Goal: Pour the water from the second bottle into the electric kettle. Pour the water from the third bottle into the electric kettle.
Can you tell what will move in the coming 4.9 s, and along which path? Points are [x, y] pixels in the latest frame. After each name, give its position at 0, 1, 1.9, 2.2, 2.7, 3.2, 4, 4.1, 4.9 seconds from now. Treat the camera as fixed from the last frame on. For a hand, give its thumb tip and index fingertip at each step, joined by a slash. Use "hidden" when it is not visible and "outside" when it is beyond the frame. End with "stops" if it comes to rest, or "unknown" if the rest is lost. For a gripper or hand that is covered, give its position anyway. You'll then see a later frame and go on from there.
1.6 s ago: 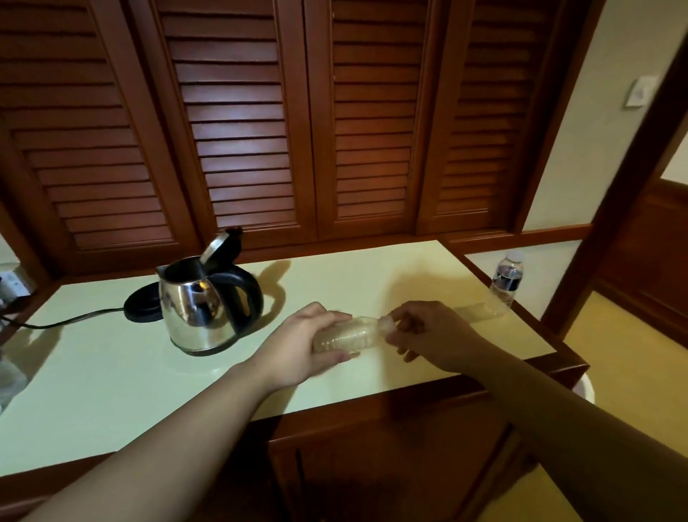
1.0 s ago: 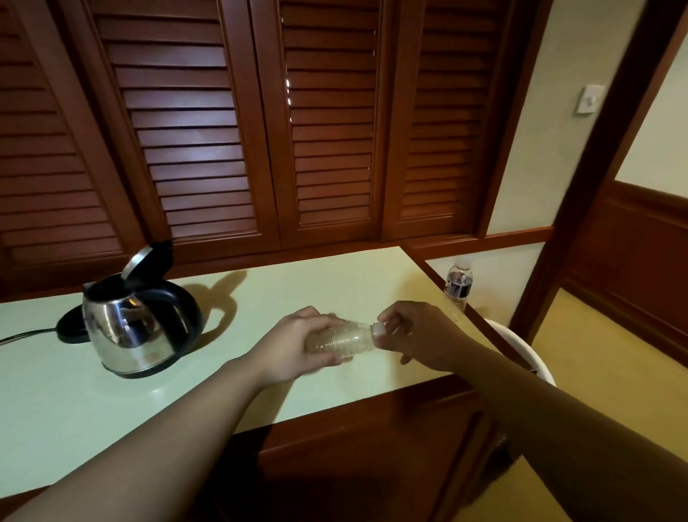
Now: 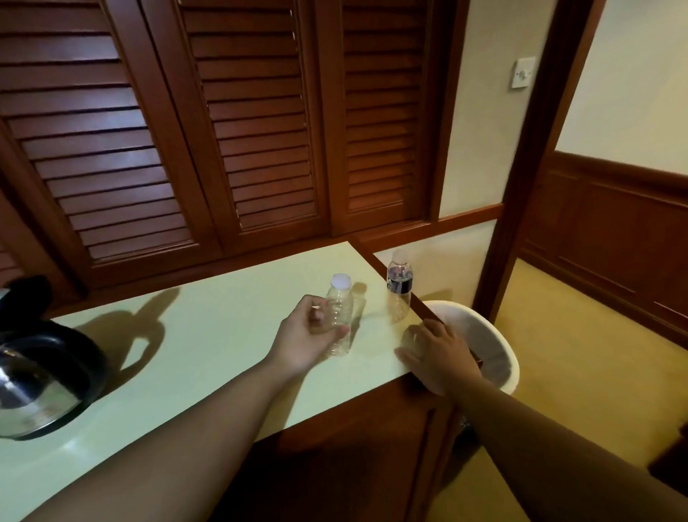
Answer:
clear unlabeled plastic bottle: [339, 316] [372, 292] [381, 297] stops
white bottle cap: [341, 282] [378, 259] [350, 268] hidden hidden hidden hidden hidden hidden
left hand: [347, 329]/[331, 310] [382, 309]/[360, 288] [149, 454]/[158, 420] outside outside outside outside outside outside
right hand: [397, 349]/[405, 336] [399, 341]/[411, 322] [189, 422]/[201, 399] [25, 513]/[40, 481] outside outside outside outside outside

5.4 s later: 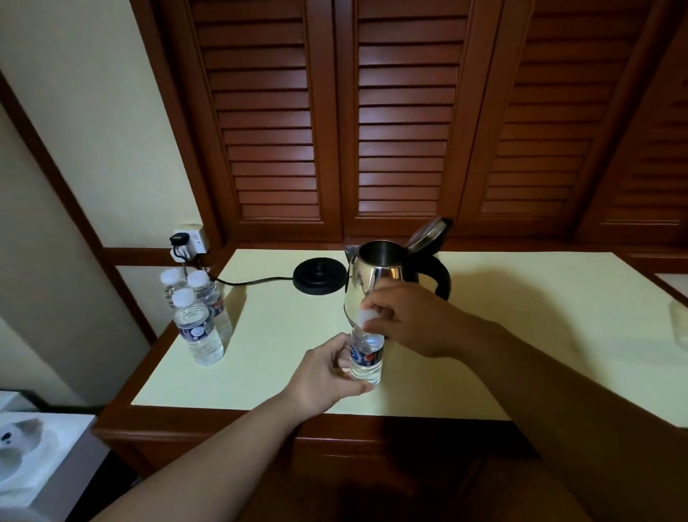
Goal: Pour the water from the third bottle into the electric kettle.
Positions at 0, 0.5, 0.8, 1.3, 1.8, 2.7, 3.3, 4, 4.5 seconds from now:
water bottle with blue and red label: [367, 352] [367, 352] [366, 351] [367, 350] [342, 306] [331, 248] [330, 241] [335, 237] [344, 234]
left hand: [374, 387]/[365, 354] [377, 386]/[368, 349] [374, 388]/[366, 354] [387, 373]/[372, 342] [355, 324]/[346, 300] [326, 268]/[332, 242] [327, 263]/[333, 232] [334, 252]/[341, 217] [338, 252]/[345, 218]
right hand: [362, 324]/[361, 319] [353, 327]/[377, 322] [373, 315]/[361, 300] [415, 361]/[412, 344] [411, 352]/[422, 328] [413, 350]/[422, 336] stops

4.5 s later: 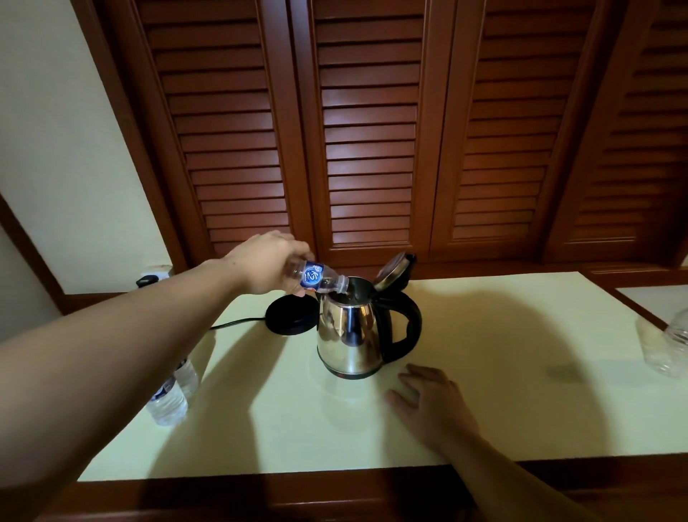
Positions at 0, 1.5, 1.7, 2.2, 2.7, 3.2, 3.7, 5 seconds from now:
water bottle with blue and red label: [310, 274] [298, 304] [314, 341] [363, 364] [389, 372] [429, 375] [482, 377] outside
white bottle cap: hidden hidden [395, 364] [408, 351] [437, 368] [481, 374] [534, 379] outside
left hand: [305, 293]/[311, 258] [305, 322]/[293, 302] [324, 364]/[315, 337] [368, 387]/[367, 351] [396, 397]/[394, 362] [436, 402]/[434, 358] [492, 404]/[491, 366] [566, 389]/[541, 357]
right hand: [390, 390]/[400, 370] [387, 401]/[403, 404] [392, 367]/[402, 373] [407, 347]/[409, 362] [439, 371]/[431, 363] [483, 390]/[477, 366] [534, 387]/[532, 377] outside

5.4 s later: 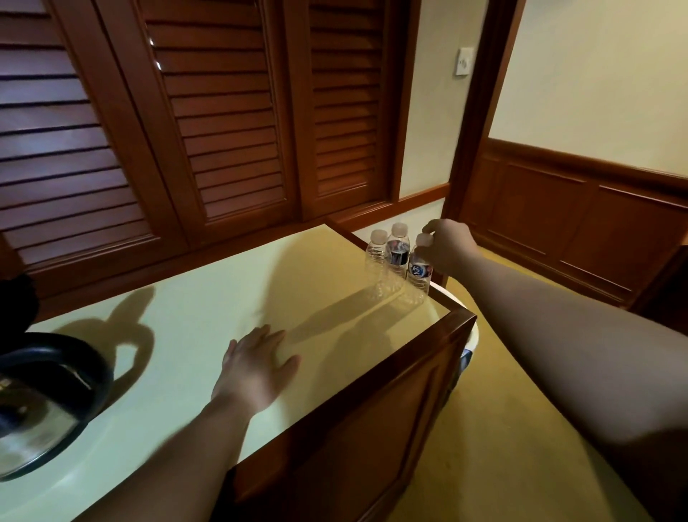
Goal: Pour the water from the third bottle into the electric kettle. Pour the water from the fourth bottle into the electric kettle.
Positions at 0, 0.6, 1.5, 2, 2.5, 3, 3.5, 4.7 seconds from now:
left hand: [295, 353]/[280, 328] [292, 348]/[279, 326] outside/[13, 505] outside outside outside outside outside
right hand: [419, 248]/[425, 231] [403, 249]/[424, 234] outside/[83, 465] outside outside outside outside outside

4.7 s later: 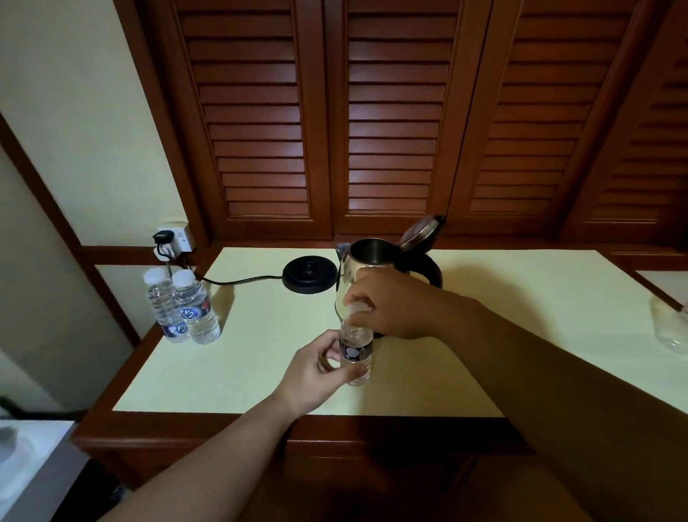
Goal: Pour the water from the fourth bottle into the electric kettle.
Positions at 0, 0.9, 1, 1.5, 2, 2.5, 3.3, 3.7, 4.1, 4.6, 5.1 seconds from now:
water bottle with dark blue label: [356, 347] [352, 337] [352, 338] [332, 286] [321, 258] [320, 249] [325, 240] [328, 236] [333, 233] [339, 232] [330, 237]
left hand: [365, 365]/[358, 343] [369, 354]/[345, 317] [374, 351]/[350, 314] [350, 301]/[335, 269] [328, 278]/[327, 248] [325, 271]/[333, 237] [330, 257]/[330, 227] [331, 255]/[333, 221] [334, 252]/[338, 223] [334, 247]/[352, 219] [336, 256]/[329, 224]
right hand: [348, 314]/[355, 312] [415, 350]/[415, 332] [419, 346]/[419, 327] [416, 345]/[420, 326] [415, 346]/[420, 325] [416, 346]/[420, 326] [415, 345]/[420, 324] [415, 345]/[420, 323] [416, 344]/[421, 328] [418, 342]/[419, 332] [412, 351]/[416, 334]

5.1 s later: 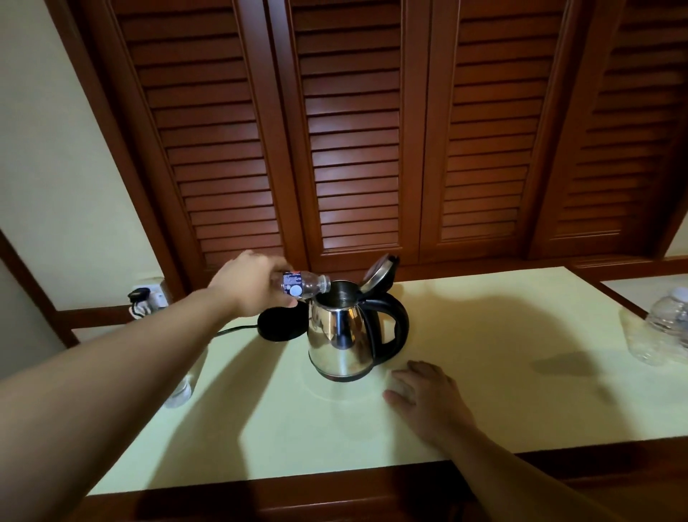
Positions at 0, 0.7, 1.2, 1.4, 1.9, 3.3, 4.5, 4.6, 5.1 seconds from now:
water bottle with dark blue label: [292, 285] [352, 340] [385, 357] [403, 360] [470, 369] outside outside stops
white bottle cap: hidden [414, 325] [435, 351] [455, 356] [530, 368] hidden hidden outside hidden
left hand: [299, 304]/[291, 273] [365, 365]/[353, 325] [398, 383]/[397, 341] [420, 387]/[415, 343] [489, 400]/[483, 355] [555, 407]/[524, 372] [535, 410]/[519, 377] [517, 407]/[509, 373] [367, 420]/[366, 400]
right hand: [386, 392]/[391, 373] [412, 329]/[410, 320] [435, 358]/[428, 341] [453, 350]/[456, 364] [524, 354]/[536, 384] outside [670, 335]/[673, 321] [634, 357]/[633, 341] [418, 412]/[411, 390]

